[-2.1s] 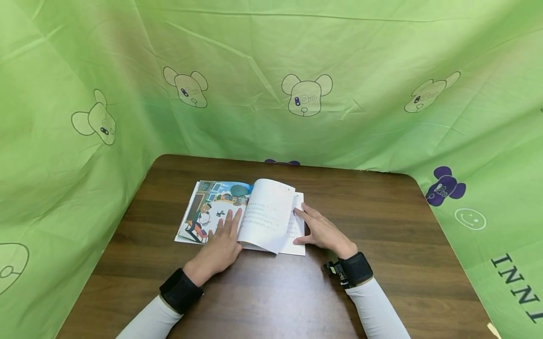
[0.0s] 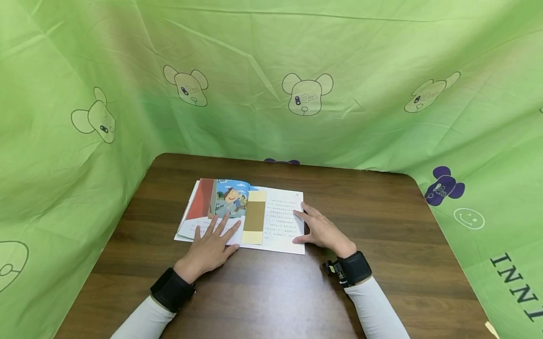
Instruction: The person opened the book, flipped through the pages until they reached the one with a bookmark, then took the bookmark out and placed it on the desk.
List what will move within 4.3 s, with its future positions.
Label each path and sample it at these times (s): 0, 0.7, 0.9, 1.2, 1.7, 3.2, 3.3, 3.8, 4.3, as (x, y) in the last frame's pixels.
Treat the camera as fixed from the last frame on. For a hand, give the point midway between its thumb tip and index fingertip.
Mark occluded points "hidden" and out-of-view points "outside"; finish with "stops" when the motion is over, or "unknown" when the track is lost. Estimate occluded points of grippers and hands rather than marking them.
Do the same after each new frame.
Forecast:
brown and cream bookmark: (255, 217) (255, 217) (255, 217) (255, 217) (254, 215) (299, 215) (308, 215) (330, 218) (332, 220)
right hand: (300, 228) (279, 207) (274, 206) (270, 207) (261, 211) (307, 216) (317, 216) (341, 218) (344, 220)

